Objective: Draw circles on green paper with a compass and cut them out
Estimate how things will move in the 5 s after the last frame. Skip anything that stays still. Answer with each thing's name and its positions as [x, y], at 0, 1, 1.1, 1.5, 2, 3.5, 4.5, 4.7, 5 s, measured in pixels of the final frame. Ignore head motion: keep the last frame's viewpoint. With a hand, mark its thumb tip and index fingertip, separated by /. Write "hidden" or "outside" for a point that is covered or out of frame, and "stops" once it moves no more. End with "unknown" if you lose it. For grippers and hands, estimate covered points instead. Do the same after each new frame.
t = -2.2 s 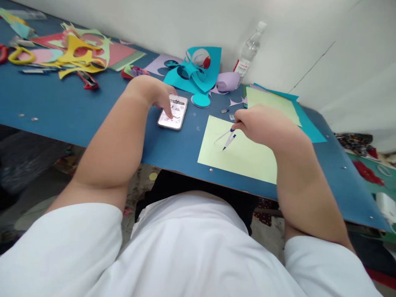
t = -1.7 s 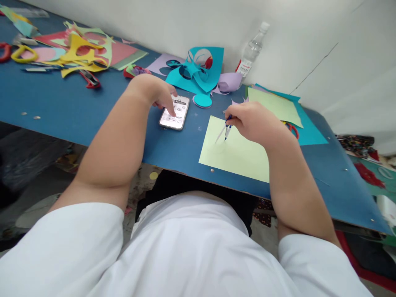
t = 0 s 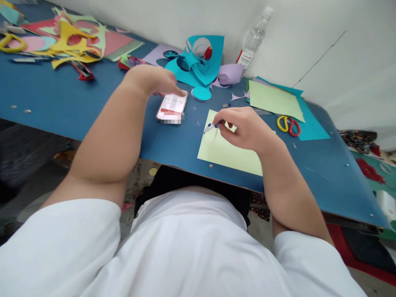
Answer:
silver and blue drawing compass: [212, 128] [212, 129] [211, 127] [220, 123] [226, 134] [210, 125] [225, 128] stops
left hand: [187, 98]/[172, 89] [179, 67]/[179, 64] [178, 60]/[178, 59] [180, 60]/[180, 59] [182, 66]/[186, 69] [185, 70]/[187, 73] [184, 72]/[188, 76] stops
right hand: [220, 129]/[212, 130] [219, 124]/[209, 126] [218, 122]/[208, 124] [228, 116]/[223, 122] [227, 129]/[232, 136] [207, 113]/[214, 126] [234, 121]/[226, 128] stops

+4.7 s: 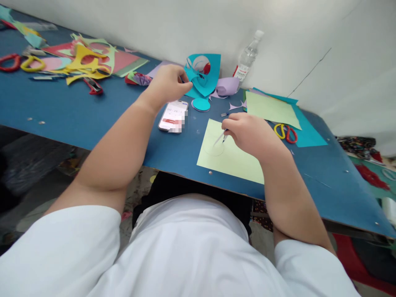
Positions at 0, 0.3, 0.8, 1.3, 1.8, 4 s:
silver and blue drawing compass: [223, 136] [221, 137] [217, 144] [214, 131] [210, 138] [216, 139]
right hand: [233, 130]/[224, 136] [235, 130]/[226, 138] [213, 136]/[220, 142] [213, 118]/[222, 128] [211, 134]/[216, 141] [219, 127]/[214, 132]

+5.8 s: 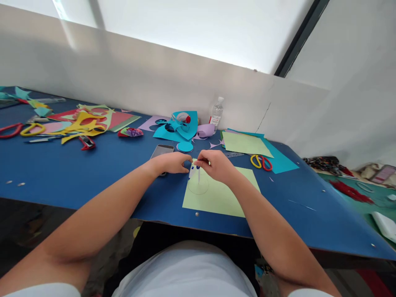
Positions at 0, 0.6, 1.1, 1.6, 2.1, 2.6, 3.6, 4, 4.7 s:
silver and blue drawing compass: [196, 171] [204, 173] [202, 179] [201, 183] [202, 180] [239, 163] [224, 159] [223, 158] [221, 157]
left hand: [185, 170]/[189, 165] [185, 169]/[190, 164] [185, 170]/[190, 166] [185, 170]/[189, 166] [186, 171]/[190, 166] [188, 170]/[191, 163] [219, 165]/[213, 165] [220, 161]/[215, 163] [219, 165]/[214, 165]
right hand: [194, 162]/[200, 166] [205, 164]/[213, 170] [198, 171]/[209, 180] [190, 169]/[204, 178] [194, 164]/[209, 172] [233, 145]/[254, 153] [216, 142]/[232, 154] [222, 148]/[228, 155] [221, 148]/[224, 155]

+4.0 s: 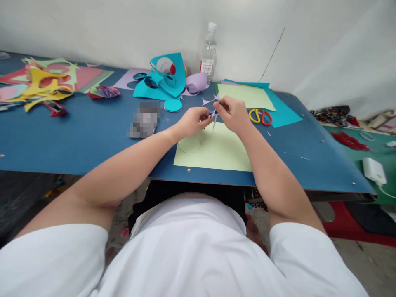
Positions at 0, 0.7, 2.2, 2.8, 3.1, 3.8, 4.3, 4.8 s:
left hand: [210, 120]/[205, 122] [210, 124]/[204, 124] [208, 128]/[207, 128] [208, 128]/[208, 128] [209, 128]/[207, 128] [204, 95]/[207, 112] [204, 99]/[204, 115] [206, 104]/[205, 118]
right hand: [210, 101]/[219, 111] [210, 103]/[215, 111] [210, 101]/[214, 110] [208, 100]/[214, 110] [208, 101]/[212, 107] [213, 106]/[205, 109] [210, 107]/[203, 110] [209, 110]/[208, 115]

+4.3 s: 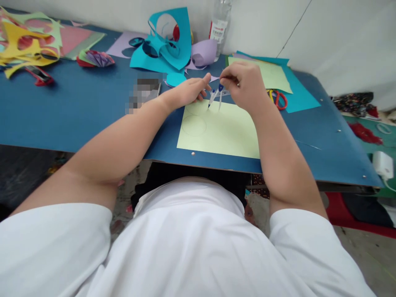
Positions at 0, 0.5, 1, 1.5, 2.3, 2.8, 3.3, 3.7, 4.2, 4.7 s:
silver and blue drawing compass: [217, 94] [218, 98] [216, 96] [228, 94] [221, 105] [218, 99] [232, 103] [231, 97] [219, 95] [218, 96]
left hand: [211, 72]/[210, 94] [214, 80]/[211, 97] stops
right hand: [219, 82]/[211, 86] [218, 85]/[216, 92] [219, 81]/[209, 86] [234, 81]/[233, 88] [212, 84]/[219, 97] [220, 79]/[223, 96] [240, 89]/[238, 97] [237, 81]/[226, 88] [221, 84]/[212, 87] [225, 84]/[211, 87]

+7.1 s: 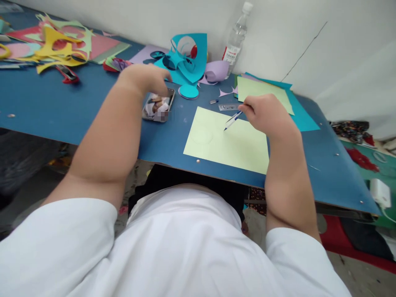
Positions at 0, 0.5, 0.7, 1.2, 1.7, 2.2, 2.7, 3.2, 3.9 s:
silver and blue drawing compass: [234, 118] [238, 118] [239, 116] [232, 110] [236, 111] [237, 116] [228, 119] [231, 111] [229, 108]
left hand: [170, 97]/[176, 80] [180, 72]/[167, 61] [181, 81]/[172, 67] [181, 86]/[171, 73] [189, 93]/[185, 82] [189, 92]/[186, 82] stops
right hand: [237, 107]/[241, 116] [246, 107]/[242, 111] [245, 105]/[238, 109] [240, 103]/[228, 106] [246, 104]/[234, 108] [242, 110]/[235, 114] [232, 103]/[225, 106] [230, 94]/[229, 96] [226, 92]/[222, 93]

